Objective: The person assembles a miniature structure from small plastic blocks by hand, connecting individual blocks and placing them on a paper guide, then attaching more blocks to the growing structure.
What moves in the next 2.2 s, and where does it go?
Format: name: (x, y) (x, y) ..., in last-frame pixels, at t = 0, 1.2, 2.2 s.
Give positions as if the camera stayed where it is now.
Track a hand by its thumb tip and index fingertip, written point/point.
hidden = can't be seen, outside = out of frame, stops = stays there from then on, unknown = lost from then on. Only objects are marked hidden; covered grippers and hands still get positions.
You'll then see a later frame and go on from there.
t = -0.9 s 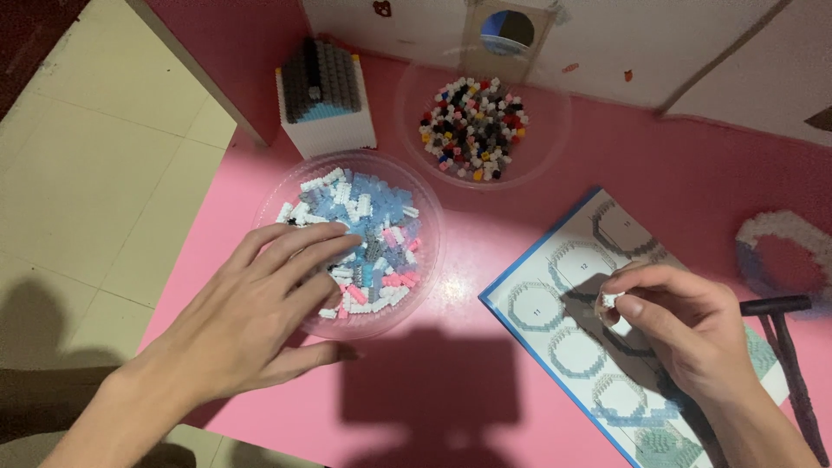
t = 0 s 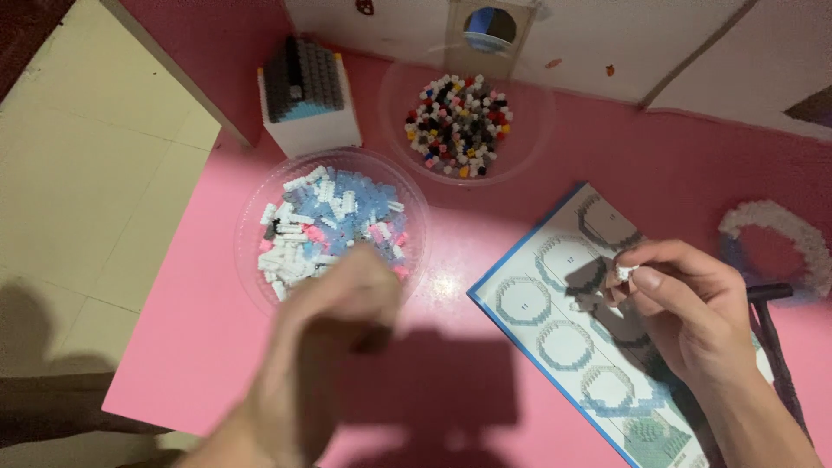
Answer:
small white block assembly: (627, 274) (629, 263) (594, 259)
left hand: (374, 292)/(359, 333) (569, 238)/(572, 239) (565, 227)/(589, 225)
right hand: (636, 278)/(625, 264) (628, 274)/(628, 239) (592, 261)/(596, 244)

